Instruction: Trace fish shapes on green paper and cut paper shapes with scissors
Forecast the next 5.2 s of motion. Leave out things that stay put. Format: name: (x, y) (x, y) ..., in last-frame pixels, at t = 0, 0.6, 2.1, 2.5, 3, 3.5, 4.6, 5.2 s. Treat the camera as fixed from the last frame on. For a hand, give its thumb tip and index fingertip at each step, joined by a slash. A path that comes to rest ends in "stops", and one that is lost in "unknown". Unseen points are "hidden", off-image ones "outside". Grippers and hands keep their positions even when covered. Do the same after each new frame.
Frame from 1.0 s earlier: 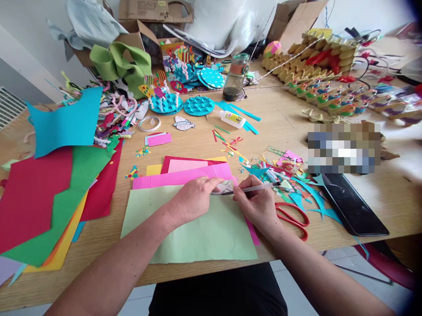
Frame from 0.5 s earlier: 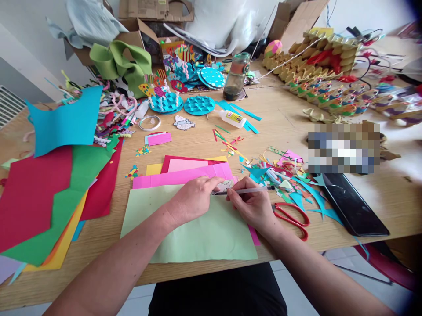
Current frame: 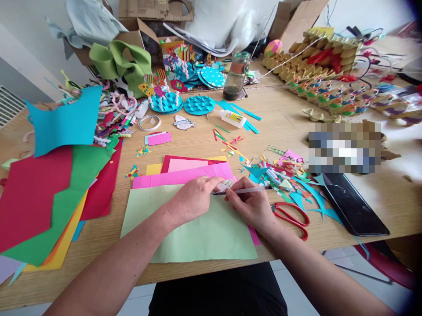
grey pen with black tip: (243, 190) (245, 190) (252, 188) (253, 188) (255, 188) (250, 189) (256, 187) (243, 185)
right hand: (227, 190)/(232, 197) (228, 189)/(235, 196) (233, 188)/(240, 195) (233, 188)/(241, 194) (234, 188)/(240, 194) (232, 188)/(238, 194) (237, 187)/(243, 194) (232, 188)/(226, 182)

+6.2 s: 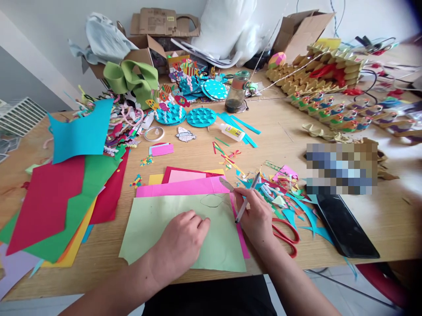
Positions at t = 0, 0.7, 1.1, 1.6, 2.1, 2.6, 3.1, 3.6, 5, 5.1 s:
grey pen with black tip: (247, 198) (252, 192) (255, 201) (231, 194) (234, 196) (235, 195) (239, 197) (231, 196) stops
left hand: (194, 231)/(206, 229) (205, 232)/(211, 231) (207, 232)/(213, 224) (210, 232)/(214, 225) (211, 231)/(217, 219) stops
right hand: (238, 195)/(233, 193) (245, 190)/(241, 188) (240, 192)/(224, 196) (215, 201)/(219, 201) (218, 197)/(222, 204) (218, 198)/(222, 205) (221, 196)/(224, 204) (216, 198)/(218, 206) stops

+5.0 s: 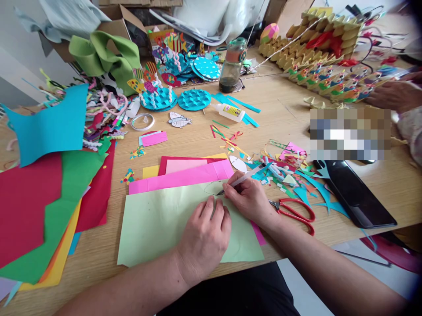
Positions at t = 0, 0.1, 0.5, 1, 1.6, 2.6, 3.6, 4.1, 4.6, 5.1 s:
grey pen with black tip: (239, 181) (239, 181) (242, 180) (242, 180) (243, 179) (245, 178) (249, 179) stops
right hand: (225, 186)/(228, 193) (224, 185)/(227, 193) (225, 186)/(228, 193) (225, 186)/(228, 193) (226, 185)/(229, 192) (229, 185)/(232, 191) (232, 182)/(237, 189) stops

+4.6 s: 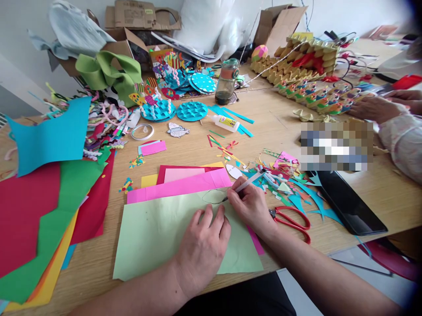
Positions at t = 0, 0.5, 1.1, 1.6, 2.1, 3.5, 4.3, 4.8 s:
left hand: (221, 231)/(225, 218) (221, 230)/(225, 218) (222, 232)/(225, 218) (222, 231)/(225, 217) (219, 230)/(225, 211) (225, 228)/(223, 205) unknown
right hand: (230, 192)/(234, 198) (230, 191)/(235, 197) (229, 192)/(234, 198) (228, 187)/(231, 191) (224, 189)/(227, 191) (223, 187)/(227, 194) stops

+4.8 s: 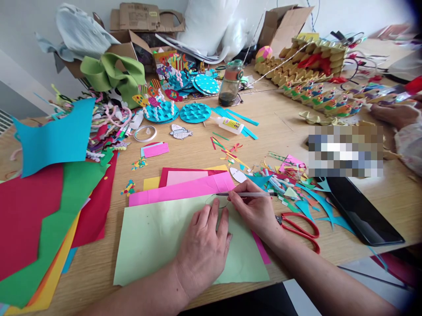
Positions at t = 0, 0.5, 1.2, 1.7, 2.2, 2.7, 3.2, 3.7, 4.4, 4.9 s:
grey pen with black tip: (245, 194) (246, 194) (247, 194) (249, 194) (250, 193) (249, 193) (251, 193) (256, 195) (245, 199) (244, 199)
right hand: (230, 191)/(234, 199) (231, 190)/(235, 198) (232, 190)/(237, 198) (233, 190)/(239, 198) (235, 190)/(238, 197) (235, 190)/(239, 197) (238, 191)/(241, 197) (241, 193)/(244, 200) (232, 200)/(236, 206) (232, 201)/(235, 206)

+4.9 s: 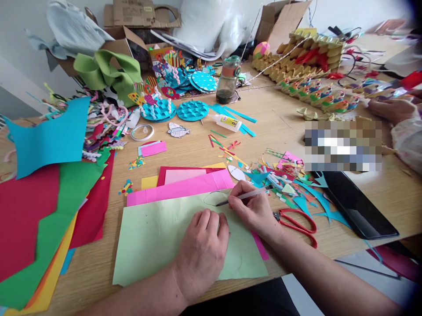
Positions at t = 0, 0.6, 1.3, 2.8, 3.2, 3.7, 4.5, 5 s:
grey pen with black tip: (242, 197) (242, 197) (245, 196) (245, 195) (245, 200) (239, 179) (215, 151) (202, 136)
white oval paper fish template: (237, 173) (237, 173) (237, 173) (236, 173) (240, 175) (233, 172) (173, 127) (173, 130)
left hand: (223, 232)/(225, 215) (222, 232)/(225, 216) (222, 233)/(224, 215) (224, 229)/(223, 219) (222, 229)/(223, 222) (226, 230)/(224, 219) (219, 216)/(221, 216) (217, 230)/(217, 228)
right hand: (230, 198)/(234, 204) (231, 198)/(235, 204) (232, 198)/(236, 204) (240, 194)/(229, 187) (240, 197)/(229, 188) (236, 175)/(235, 176) (183, 128)/(178, 128) (200, 165)/(196, 167)

